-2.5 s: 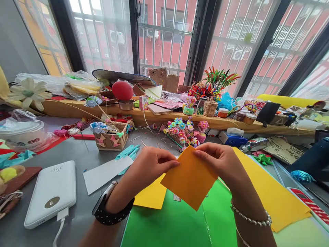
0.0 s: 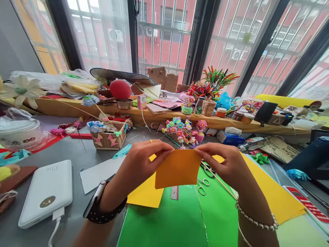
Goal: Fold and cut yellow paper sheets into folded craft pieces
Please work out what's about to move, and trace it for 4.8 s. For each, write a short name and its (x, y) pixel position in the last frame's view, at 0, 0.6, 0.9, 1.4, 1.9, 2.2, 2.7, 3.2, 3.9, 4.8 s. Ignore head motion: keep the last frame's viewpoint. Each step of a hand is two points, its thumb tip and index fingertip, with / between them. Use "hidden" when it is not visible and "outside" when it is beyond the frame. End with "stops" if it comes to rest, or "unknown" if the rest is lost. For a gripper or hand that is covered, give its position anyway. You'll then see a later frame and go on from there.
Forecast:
folded yellow paper strip: (178, 169) (185, 170) (183, 169) (176, 160) (178, 169) (186, 160) (178, 160) (179, 163) (177, 159) (181, 164)
left hand: (171, 153)/(174, 154) (169, 152)/(171, 155) (172, 154)/(175, 152) (169, 151)/(172, 152) (172, 153)/(176, 154) (165, 147)/(168, 146) (169, 151)/(172, 152) (173, 154)/(177, 154) (170, 152)/(172, 151) (171, 151)/(173, 147)
right hand: (198, 153)/(194, 155) (189, 155)/(186, 159) (188, 155)/(184, 159) (198, 149)/(193, 149) (185, 154)/(179, 156) (192, 154)/(188, 154) (200, 150)/(195, 149) (187, 154)/(181, 154) (194, 151)/(188, 150) (188, 155)/(182, 154)

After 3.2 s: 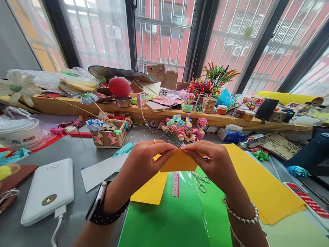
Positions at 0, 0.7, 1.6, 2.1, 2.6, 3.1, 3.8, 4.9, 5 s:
folded yellow paper strip: (179, 161) (177, 156) (181, 162) (173, 149) (174, 130) (175, 141) (178, 147) (181, 155) (180, 156)
left hand: (173, 152)/(178, 152) (170, 149)/(172, 149) (171, 148)/(173, 145) (161, 142)/(164, 140) (148, 126)/(149, 123) (166, 140)/(166, 137) (175, 148)/(176, 146) (164, 138)/(166, 136) (163, 138)/(164, 136)
right hand: (187, 152)/(181, 151) (194, 148)/(188, 147) (188, 152)/(183, 152) (207, 142)/(203, 140) (200, 140)/(194, 138) (194, 142)/(192, 145) (195, 141)/(194, 145) (196, 145)/(194, 148) (197, 145)/(194, 148)

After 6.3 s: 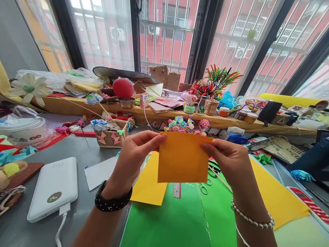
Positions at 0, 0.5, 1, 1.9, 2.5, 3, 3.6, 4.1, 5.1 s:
folded yellow paper strip: (184, 158) (183, 157) (184, 153) (186, 153) (182, 175) (180, 175) (179, 176) (175, 176) (176, 177)
left hand: (165, 136)/(166, 138) (171, 143)/(171, 143) (169, 143)/(168, 144) (169, 143)/(167, 147) (179, 155)/(179, 159) (178, 152)/(180, 156) (180, 155)/(180, 160) (176, 153)/(177, 158) (177, 153)/(177, 158)
right hand: (201, 145)/(198, 149) (199, 146)/(196, 149) (200, 144)/(198, 148) (203, 142)/(202, 146) (188, 151)/(185, 153) (187, 153)/(183, 154) (186, 155)/(181, 156) (195, 152)/(192, 155) (185, 156)/(181, 160)

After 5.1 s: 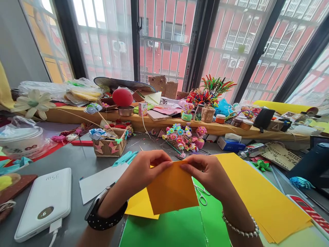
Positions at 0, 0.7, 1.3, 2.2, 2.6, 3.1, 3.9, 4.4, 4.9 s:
folded yellow paper strip: (172, 188) (183, 177) (178, 182) (171, 151) (177, 146) (175, 145) (175, 146) (181, 173) (168, 173)
left hand: (173, 163)/(173, 168) (164, 156)/(164, 158) (175, 159)/(173, 165) (159, 142)/(160, 142) (164, 149)/(164, 149) (162, 149)/(161, 149) (162, 149)/(162, 149) (171, 166)/(171, 169) (169, 154)/(166, 160)
right hand: (181, 166)/(178, 169) (195, 157)/(193, 159) (187, 159)/(184, 162) (188, 155)/(185, 158) (192, 152)/(189, 155) (192, 153)/(192, 156) (193, 154)/(192, 156) (188, 156)/(186, 158) (190, 157)/(186, 158)

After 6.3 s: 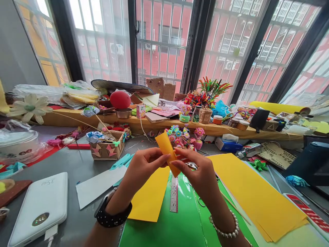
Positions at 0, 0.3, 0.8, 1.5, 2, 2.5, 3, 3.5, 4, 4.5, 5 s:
folded yellow paper strip: (169, 154) (165, 161) (164, 160) (177, 138) (170, 147) (166, 181) (175, 170) (180, 156) (178, 153) (172, 147) (175, 166)
left hand: (172, 157)/(170, 162) (173, 158)/(169, 165) (172, 159)/(168, 165) (138, 139)/(138, 139) (152, 144)/(141, 128) (157, 150)/(159, 150) (164, 154)/(168, 154) (166, 153)/(166, 151) (163, 151)/(164, 148) (162, 154)/(162, 154) (168, 160)/(174, 153)
right hand: (175, 161)/(174, 150) (169, 169)/(165, 163) (171, 169)/(163, 164) (220, 142)/(213, 139) (205, 146)/(199, 145) (192, 160)/(184, 160) (188, 157)/(188, 160) (200, 149)/(196, 149) (189, 153)/(185, 153) (192, 156)/(191, 157) (185, 164)/(183, 167)

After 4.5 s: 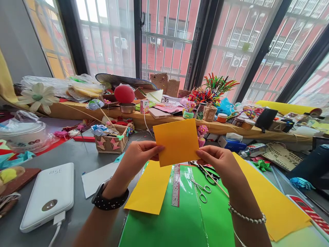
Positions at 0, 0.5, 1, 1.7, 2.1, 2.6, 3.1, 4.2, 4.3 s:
folded yellow paper strip: (177, 142) (179, 161) (179, 164) (180, 164) (179, 163) (180, 162) (182, 162) (181, 169) (181, 172)
left hand: (166, 148)/(166, 149) (173, 155)/(179, 148) (176, 157)/(179, 158) (170, 152)/(172, 154) (175, 156)/(177, 155) (173, 157)/(175, 158) (163, 147)/(164, 145) (171, 157)/(175, 157) (169, 156)/(173, 156)
right hand: (197, 152)/(195, 153) (189, 160)/(187, 162) (187, 160)/(182, 159) (189, 157)/(184, 157) (188, 157)/(182, 157) (185, 158)/(184, 151) (190, 154)/(186, 156) (186, 158)/(182, 157) (188, 157)/(183, 159)

